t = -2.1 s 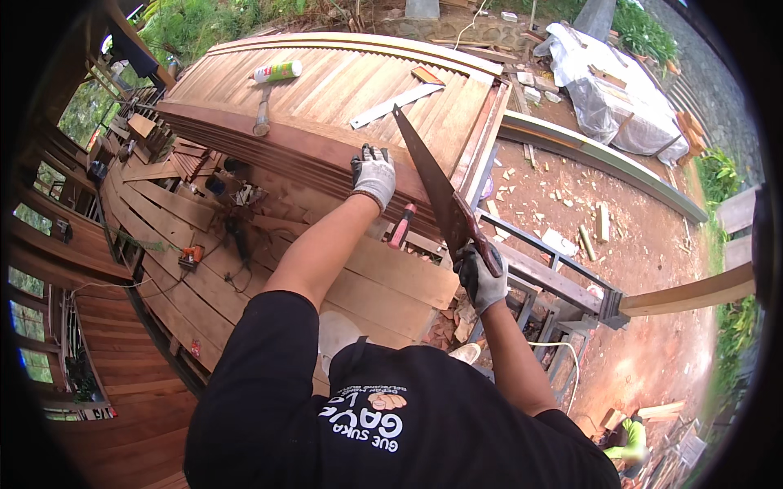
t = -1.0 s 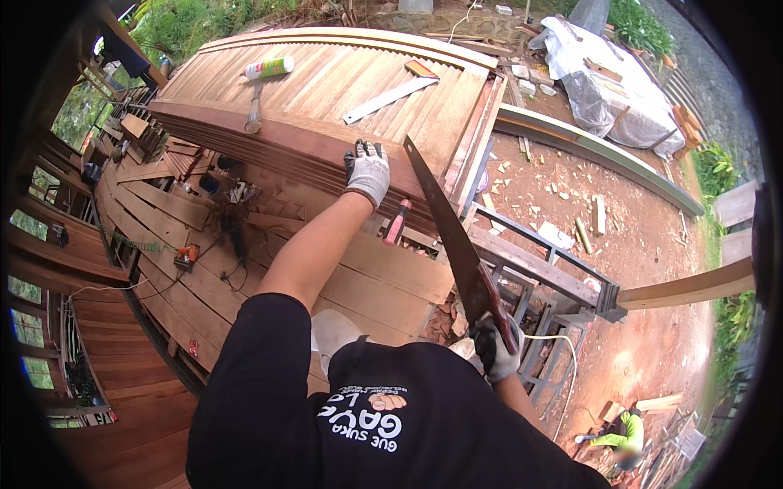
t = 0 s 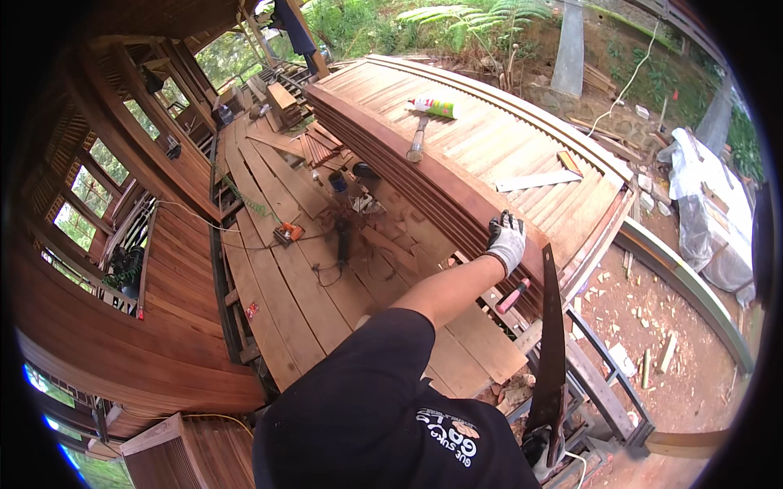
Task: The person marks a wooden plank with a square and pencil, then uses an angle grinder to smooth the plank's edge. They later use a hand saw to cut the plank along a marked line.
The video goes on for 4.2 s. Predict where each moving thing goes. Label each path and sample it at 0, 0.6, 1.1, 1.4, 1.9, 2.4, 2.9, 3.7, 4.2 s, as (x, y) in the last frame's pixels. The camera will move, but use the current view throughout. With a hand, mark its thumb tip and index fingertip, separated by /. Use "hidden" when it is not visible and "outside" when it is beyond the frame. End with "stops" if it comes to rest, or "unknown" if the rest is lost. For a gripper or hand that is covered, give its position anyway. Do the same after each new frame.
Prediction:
hand saw with dark wooden handle: (552, 364) (552, 300) (554, 288) (549, 341) (552, 311) (554, 288) (554, 279) (555, 288) (556, 285)
right hand: (546, 399)/(542, 407) (548, 356)/(545, 355) (548, 340)/(545, 337) (543, 402)/(539, 395) (545, 365)/(543, 362) (544, 340)/(543, 339) (550, 330)/(546, 330) (547, 338)/(545, 337) (554, 333)/(550, 333)

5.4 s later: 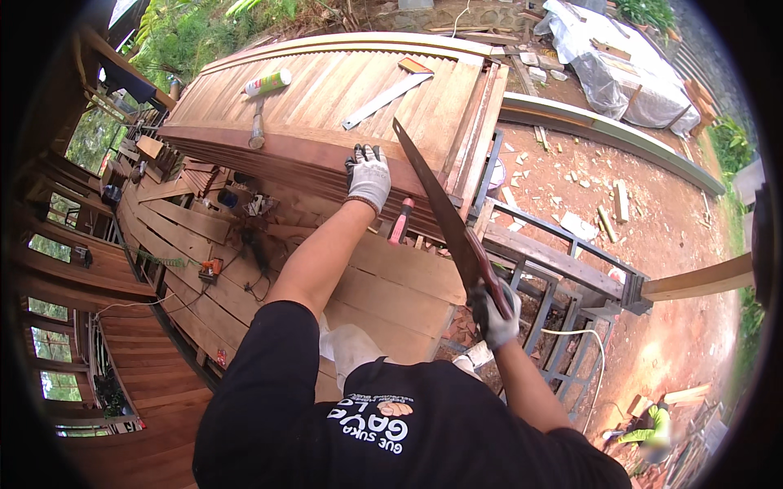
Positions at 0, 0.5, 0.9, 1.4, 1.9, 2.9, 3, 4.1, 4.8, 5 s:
hand saw with dark wooden handle: (458, 232) (445, 206) (570, 282) (559, 306) (562, 293) (566, 307) (565, 308) (546, 340) (546, 256) (468, 237)
left hand: (377, 167)/(373, 147) (378, 164)/(375, 144) (422, 200)/(416, 157) (423, 186)/(422, 163) (436, 182)/(427, 174) (388, 182)/(398, 162) (390, 184)/(401, 165) (371, 145)/(372, 138) (367, 154)/(368, 147) (365, 157)/(366, 153)
right hand: (475, 287)/(472, 283) (467, 260)/(465, 261) (571, 364)/(568, 354) (554, 361)/(557, 352) (560, 351)/(563, 344) (559, 359)/(560, 354) (559, 358)/(560, 354) (542, 369)/(541, 371) (558, 325)/(550, 324) (499, 312)/(496, 310)

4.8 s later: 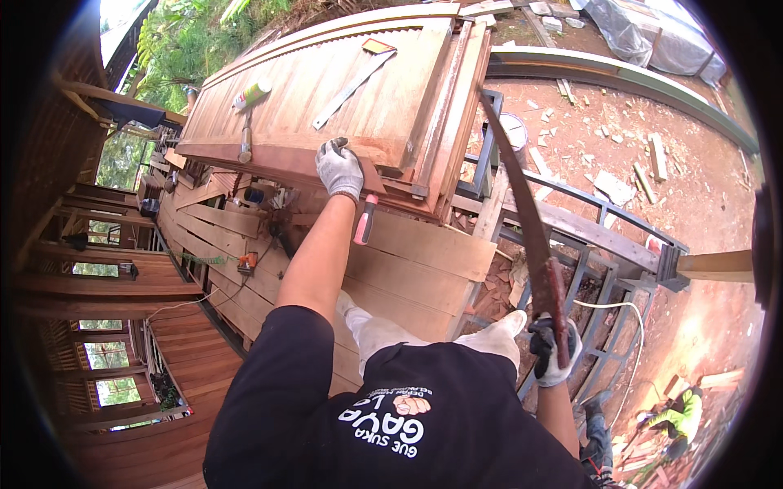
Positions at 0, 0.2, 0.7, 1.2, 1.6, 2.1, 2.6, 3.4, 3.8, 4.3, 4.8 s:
hand saw with dark wooden handle: (536, 244) (440, 229) (429, 259) (415, 228) (418, 231) (434, 260) (442, 257) (539, 174) (352, 92) (362, 90) (336, 66)
left hand: (342, 148)/(343, 141) (341, 152)/(342, 148) (342, 152)/(344, 149) (342, 151)/(345, 148) (341, 151)/(344, 148) (341, 151)/(344, 150) (348, 148)/(348, 146) (295, 258)/(295, 246) (307, 347)/(310, 350) (274, 262)/(277, 263) (266, 145)/(273, 134)
right hand: (543, 329)/(539, 323) (472, 311)/(473, 308) (460, 335)/(461, 334) (449, 316)/(448, 313) (451, 312)/(452, 309) (465, 334)/(465, 330) (474, 324)/(474, 321) (560, 235)/(564, 219) (381, 148)/(387, 136) (369, 134)/(373, 125) (337, 98)/(342, 91)

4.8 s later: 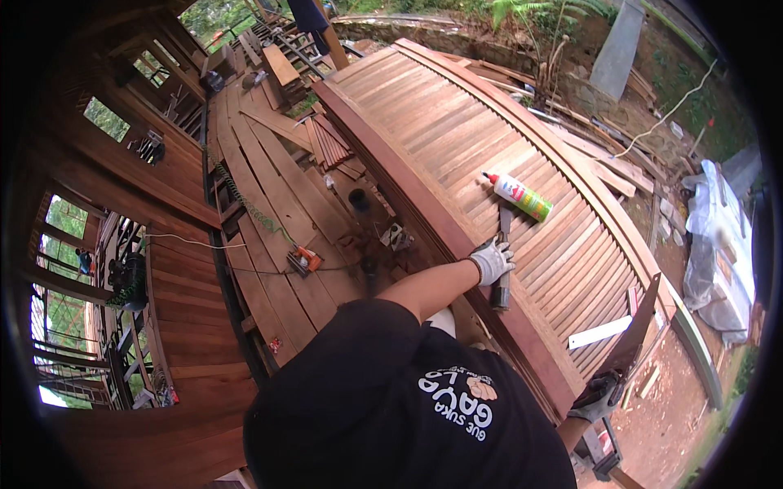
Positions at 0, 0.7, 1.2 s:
hand saw with dark wooden handle: (626, 346) (594, 363) (604, 363)
wooden-handled chisel: (503, 257) (493, 248) (482, 215)
left hand: (500, 274)/(511, 267) (489, 272)/(500, 272) (478, 225)/(488, 225)
right hand: (611, 379)/(614, 372) (568, 379)/(565, 380) (559, 363)/(567, 364)

